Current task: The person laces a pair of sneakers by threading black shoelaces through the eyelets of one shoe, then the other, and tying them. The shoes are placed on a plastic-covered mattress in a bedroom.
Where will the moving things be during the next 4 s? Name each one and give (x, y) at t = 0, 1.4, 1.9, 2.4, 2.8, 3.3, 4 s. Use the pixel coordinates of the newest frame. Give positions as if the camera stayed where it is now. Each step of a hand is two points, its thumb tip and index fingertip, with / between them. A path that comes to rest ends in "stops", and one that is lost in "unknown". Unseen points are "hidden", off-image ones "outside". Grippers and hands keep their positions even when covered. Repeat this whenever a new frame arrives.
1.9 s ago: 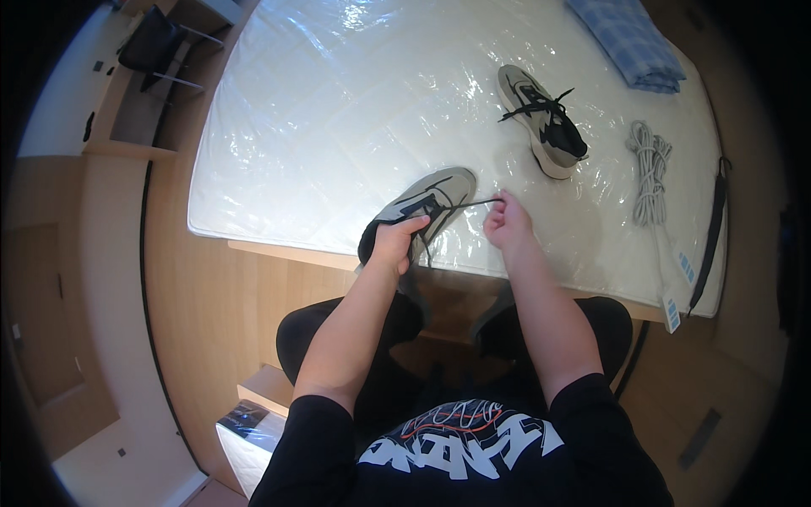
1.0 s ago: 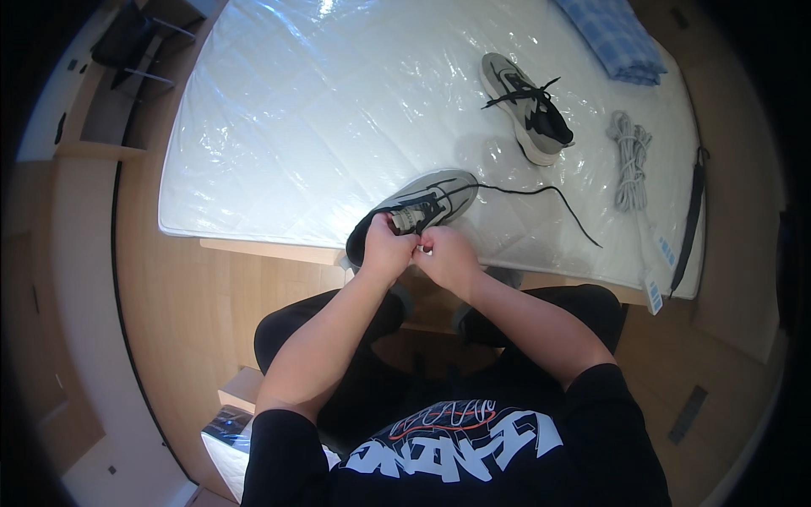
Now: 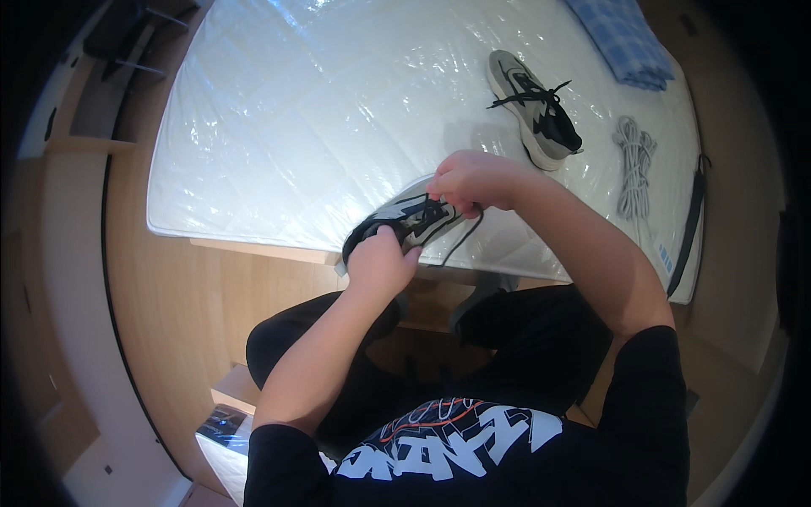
black shoelace: (437, 213) (464, 200) (472, 206) (425, 200) (417, 199) (417, 216) (419, 203)
left hand: (415, 252)/(392, 243) (391, 230)/(400, 208) (403, 209)/(404, 206) (404, 206)/(404, 201) (407, 201)/(407, 198) (407, 202)/(401, 200) (410, 198)/(408, 191)
right hand: (434, 192)/(440, 202) (608, 140)/(598, 145) (646, 161)/(632, 155) (450, 198)/(447, 194) (430, 192)/(421, 188) (417, 194)/(419, 194) (420, 208)/(432, 204)

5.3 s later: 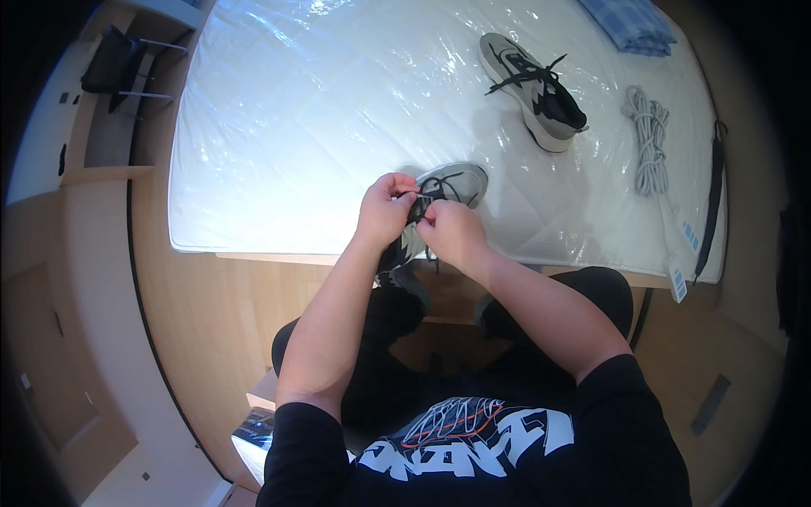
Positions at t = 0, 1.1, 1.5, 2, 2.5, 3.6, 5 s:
grey and black sneaker: (428, 208) (419, 212) (420, 209) (418, 215) (448, 231) (476, 213) (477, 212)
black shoelace: (431, 193) (432, 227) (433, 230) (495, 176) (514, 172) (508, 189) (499, 193)
left hand: (411, 197)/(412, 184) (403, 207)/(409, 208) (404, 204)/(408, 206) (413, 223)/(409, 213) (451, 244)/(452, 220) (474, 219)/(477, 203) (481, 211)/(477, 198)
right hand: (422, 226)/(431, 227) (448, 283)/(453, 282) (460, 312)/(465, 310) (620, 119)/(599, 94) (512, 175)/(476, 161) (506, 205)/(505, 201) (483, 210)/(489, 221)

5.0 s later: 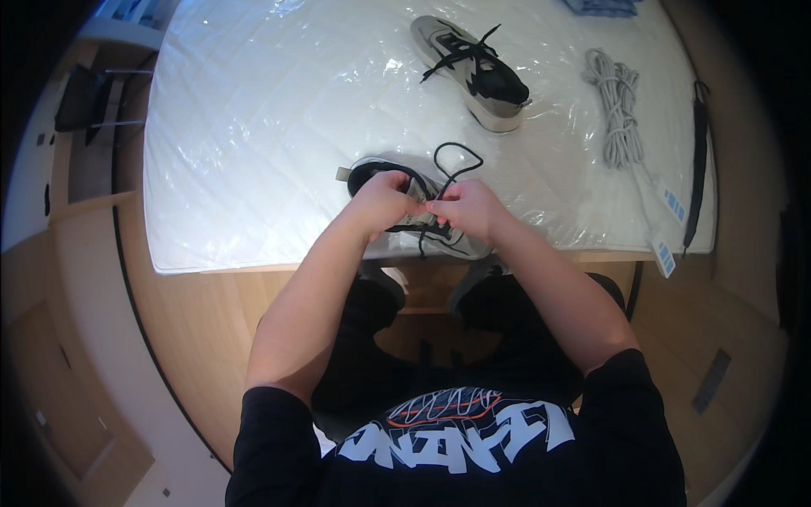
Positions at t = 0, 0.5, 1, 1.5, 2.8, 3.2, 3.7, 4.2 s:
grey and black sneaker: (421, 209) (423, 206) (422, 195) (402, 152) (348, 175) stops
black shoelace: (444, 185) (441, 178) (431, 170) (413, 192) (348, 209) (382, 161) (375, 181) (361, 185)
left hand: (423, 208)/(421, 194) (420, 204)/(409, 184) (416, 192)/(411, 182) (371, 157)/(378, 152) (336, 176)/(335, 175) (330, 183)/(327, 189) (317, 199)/(302, 196) (343, 204)/(336, 189)
right hand: (429, 205)/(438, 215) (430, 209)/(443, 213) (432, 211)/(441, 212) (460, 351)/(464, 345) (397, 288)/(399, 294) (664, 115)/(639, 114) (465, 135)/(451, 95) (363, 200)/(365, 192)

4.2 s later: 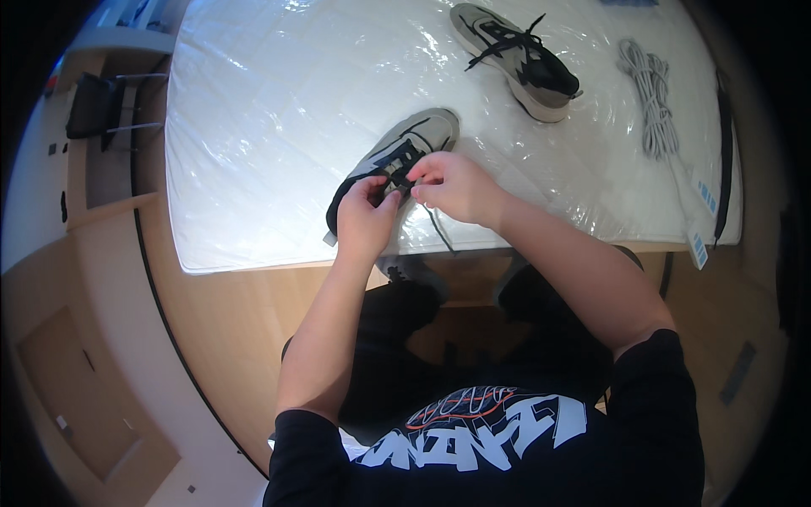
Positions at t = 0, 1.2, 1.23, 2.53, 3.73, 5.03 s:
grey and black sneaker: (395, 165) (398, 174) (399, 175) (383, 198) (406, 175) (410, 186)
black shoelace: (411, 177) (420, 182) (421, 183) (363, 235) (413, 173) (405, 190)
left hand: (391, 197)/(381, 182) (404, 206)/(408, 193) (406, 206)/(410, 196) (235, 283)/(218, 249) (416, 185)/(413, 197) (382, 223)/(383, 220)
right hand: (414, 194)/(414, 185) (425, 200)/(428, 202) (428, 203)/(430, 205) (378, 192)/(370, 199) (428, 197)/(437, 192) (440, 203)/(449, 196)

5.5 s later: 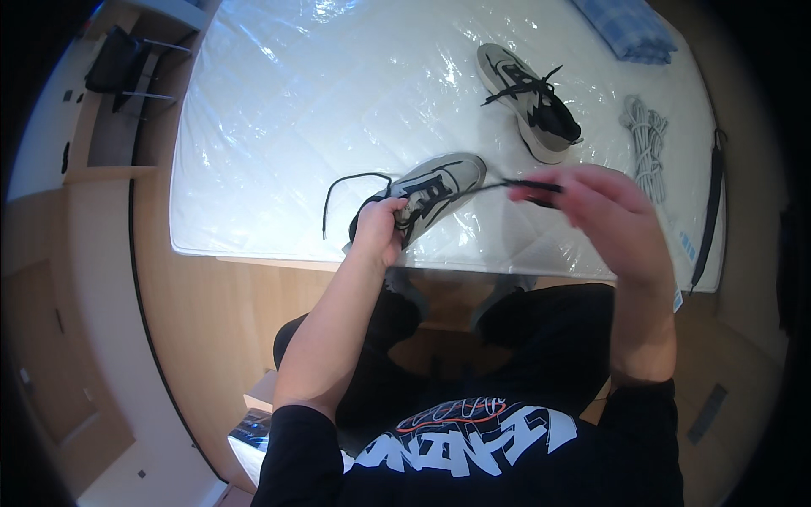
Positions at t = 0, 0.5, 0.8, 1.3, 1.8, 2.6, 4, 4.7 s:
grey and black sneaker: (421, 200) (465, 160) (525, 151) (547, 154) (551, 155) (541, 158) (531, 180) (517, 215)
black shoelace: (446, 195) (505, 181) (567, 215) (570, 191) (565, 194) (560, 188) (535, 219) (571, 200)
left hand: (402, 202)/(412, 200) (423, 176)/(424, 158) (488, 197)/(488, 144) (505, 186)/(521, 152) (505, 193)/(518, 155) (506, 207)/(519, 157) (527, 236)/(545, 197) (500, 221)/(513, 207)

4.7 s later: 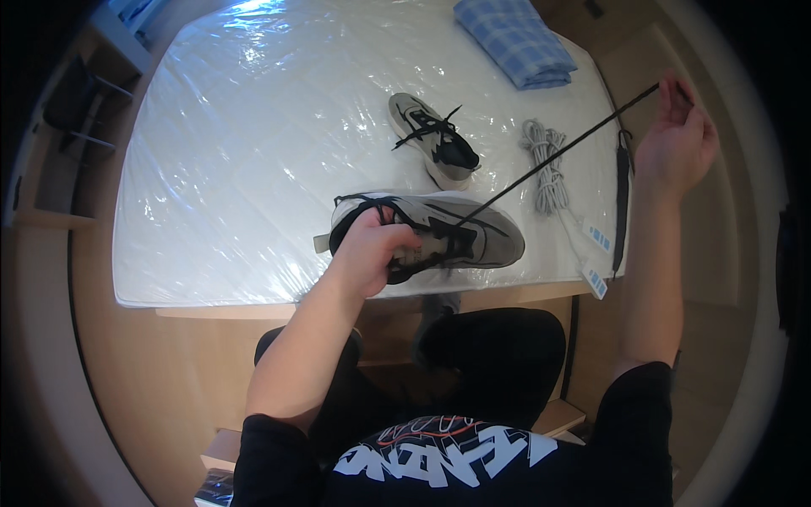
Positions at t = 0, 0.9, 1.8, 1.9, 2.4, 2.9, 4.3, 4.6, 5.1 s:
grey and black sneaker: (428, 233) (425, 259) (405, 259) (405, 258) (406, 258) (405, 261) (397, 261) (397, 261) (407, 256)
black shoelace: (474, 215) (455, 237) (417, 261) (418, 261) (420, 251) (423, 236) (403, 263) (411, 263) (437, 258)
left hand: (414, 239)/(424, 226) (417, 241)/(418, 236) (386, 273)/(395, 249) (388, 272)/(392, 252) (398, 261)/(389, 263) (399, 276)/(385, 263) (395, 278)/(385, 265) (394, 277)/(381, 270) (398, 236)/(387, 249)
right hand: (696, 103)/(685, 82) (499, 210)/(503, 204) (416, 251)/(408, 240) (417, 250)/(413, 243) (425, 235)/(428, 239) (446, 205)/(451, 196) (417, 264)/(419, 260) (434, 258)/(435, 254) (512, 257)/(513, 252)

